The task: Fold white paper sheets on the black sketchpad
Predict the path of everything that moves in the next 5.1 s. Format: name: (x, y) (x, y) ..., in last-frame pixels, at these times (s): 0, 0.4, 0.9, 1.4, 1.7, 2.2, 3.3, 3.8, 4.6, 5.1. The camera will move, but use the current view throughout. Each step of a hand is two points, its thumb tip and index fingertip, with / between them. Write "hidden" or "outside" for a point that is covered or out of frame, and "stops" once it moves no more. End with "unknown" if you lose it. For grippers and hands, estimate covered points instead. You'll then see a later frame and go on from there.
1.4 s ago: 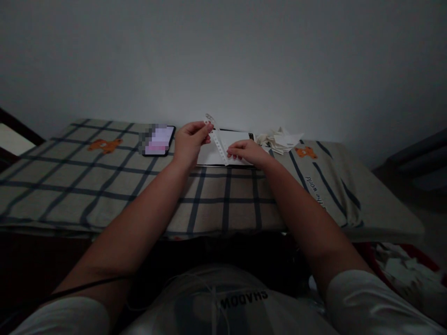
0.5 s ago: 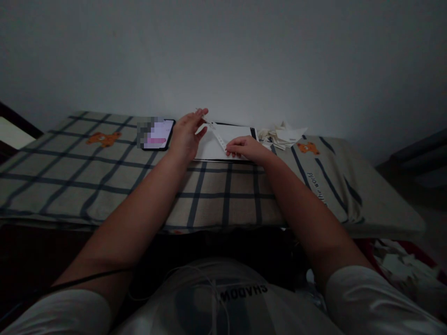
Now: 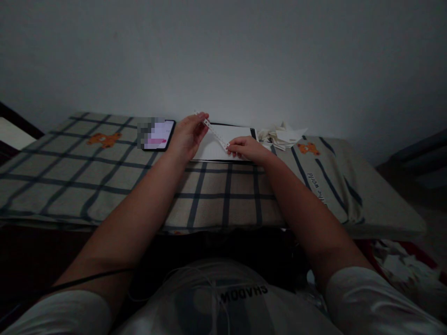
left hand: (205, 111)/(202, 118) (208, 116)/(202, 121) (208, 118)/(201, 121) (207, 118)/(201, 121) (208, 117)/(200, 121) (206, 120)/(197, 122) (197, 119)/(186, 117) (195, 121)/(184, 119) (197, 120)/(186, 110) (221, 136)/(222, 127)

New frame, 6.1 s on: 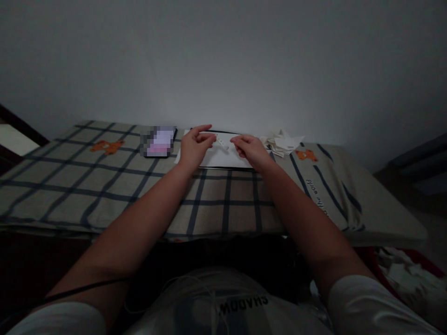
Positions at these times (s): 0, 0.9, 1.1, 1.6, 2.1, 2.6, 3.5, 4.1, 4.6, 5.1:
left hand: (217, 138)/(212, 126) (213, 136)/(209, 127) (213, 137)/(209, 128) (214, 139)/(208, 132) (216, 146)/(214, 135) (222, 150)/(223, 150) (223, 150)/(221, 151) (219, 144)/(219, 144) (221, 144)/(219, 144) (227, 146)/(223, 146)
right hand: (229, 139)/(230, 144) (227, 145)/(227, 148) (229, 144)/(228, 148) (230, 144)/(230, 149) (234, 143)/(234, 146) (229, 146)/(229, 148) (227, 143)/(225, 145) (222, 150)/(221, 152) (221, 151)/(220, 153) (223, 146)/(224, 147)

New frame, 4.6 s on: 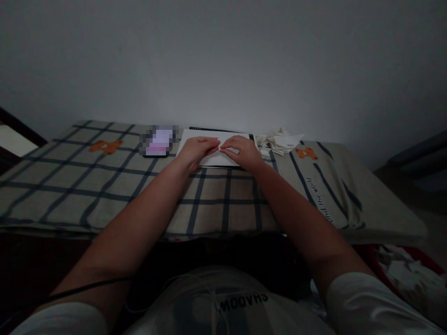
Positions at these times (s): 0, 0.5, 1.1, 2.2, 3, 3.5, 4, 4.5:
white lined paper sheet: (216, 135) (216, 135) (216, 135) (216, 135) (216, 135) (216, 144) (215, 143) (220, 137)
left hand: (220, 142)/(219, 143) (226, 145)/(222, 144) (222, 146)/(220, 148) (224, 146)/(222, 148) (224, 145)/(223, 146) (224, 167)/(225, 155) (224, 161)/(224, 162) (211, 138)/(213, 141)
right hand: (220, 150)/(219, 152) (223, 145)/(223, 146) (223, 143)/(224, 144) (222, 146)/(226, 148) (226, 147)/(226, 147) (261, 143)/(258, 143) (260, 141)/(256, 142) (244, 132)/(244, 135)

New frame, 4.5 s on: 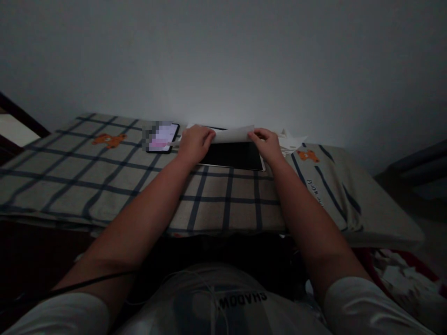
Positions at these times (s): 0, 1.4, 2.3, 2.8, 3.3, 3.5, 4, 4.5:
white lined paper sheet: (223, 135) (223, 150) (224, 155) (223, 156) (225, 155) stops
left hand: (214, 136)/(216, 139) (218, 135)/(220, 130) (217, 135)/(215, 136) (216, 137)/(215, 138) (210, 132)/(209, 136) stops
right hand: (247, 132)/(247, 134) (242, 132)/(246, 133) (240, 132)/(245, 143) stops

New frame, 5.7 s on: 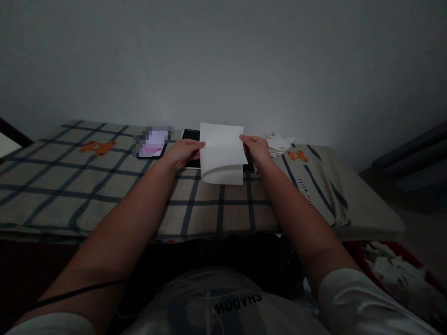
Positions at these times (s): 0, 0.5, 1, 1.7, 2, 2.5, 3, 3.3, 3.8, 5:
white lined paper sheet: (222, 151) (215, 146) (216, 146) (217, 144) (216, 142) (215, 140) (217, 136) (219, 135) (223, 132) (223, 121)
left hand: (205, 144)/(204, 147) (199, 140)/(197, 142) (199, 138)/(198, 141) (201, 141)/(199, 143) (200, 138)/(199, 141) (202, 141)/(199, 143) unknown
right hand: (239, 135)/(241, 144) (234, 139)/(234, 145) (232, 143)/(234, 147) (233, 140)/(235, 146) (234, 143)/(235, 147) (233, 143)/(235, 146) (234, 142)/(235, 145) (236, 142)/(236, 144) stops

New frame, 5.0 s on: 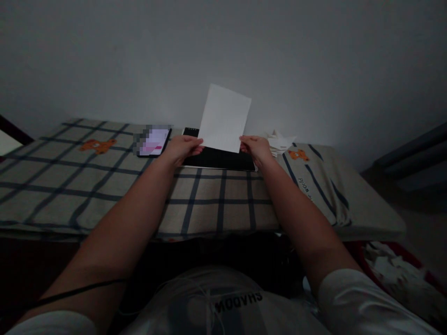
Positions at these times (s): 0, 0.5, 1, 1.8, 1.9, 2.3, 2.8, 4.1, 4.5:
white lined paper sheet: (224, 119) (220, 132) (224, 168) (221, 167) (220, 164) (215, 164) (209, 168) (216, 156) (214, 156)
left hand: (202, 141)/(200, 143) (193, 134)/(194, 136) (206, 149)/(208, 151) (212, 148)/(213, 148) (209, 146)/(211, 146) (210, 145)/(211, 145) (215, 147)/(216, 149) (215, 147)/(216, 135) (222, 162)/(216, 147)
right hand: (239, 138)/(240, 141) (237, 134)/(238, 145) (223, 146)/(220, 147) (224, 146)/(223, 149) (228, 144)/(227, 147) (229, 145)/(227, 148) (229, 145)/(228, 148) (236, 145)/(233, 148) (237, 156)/(236, 159)

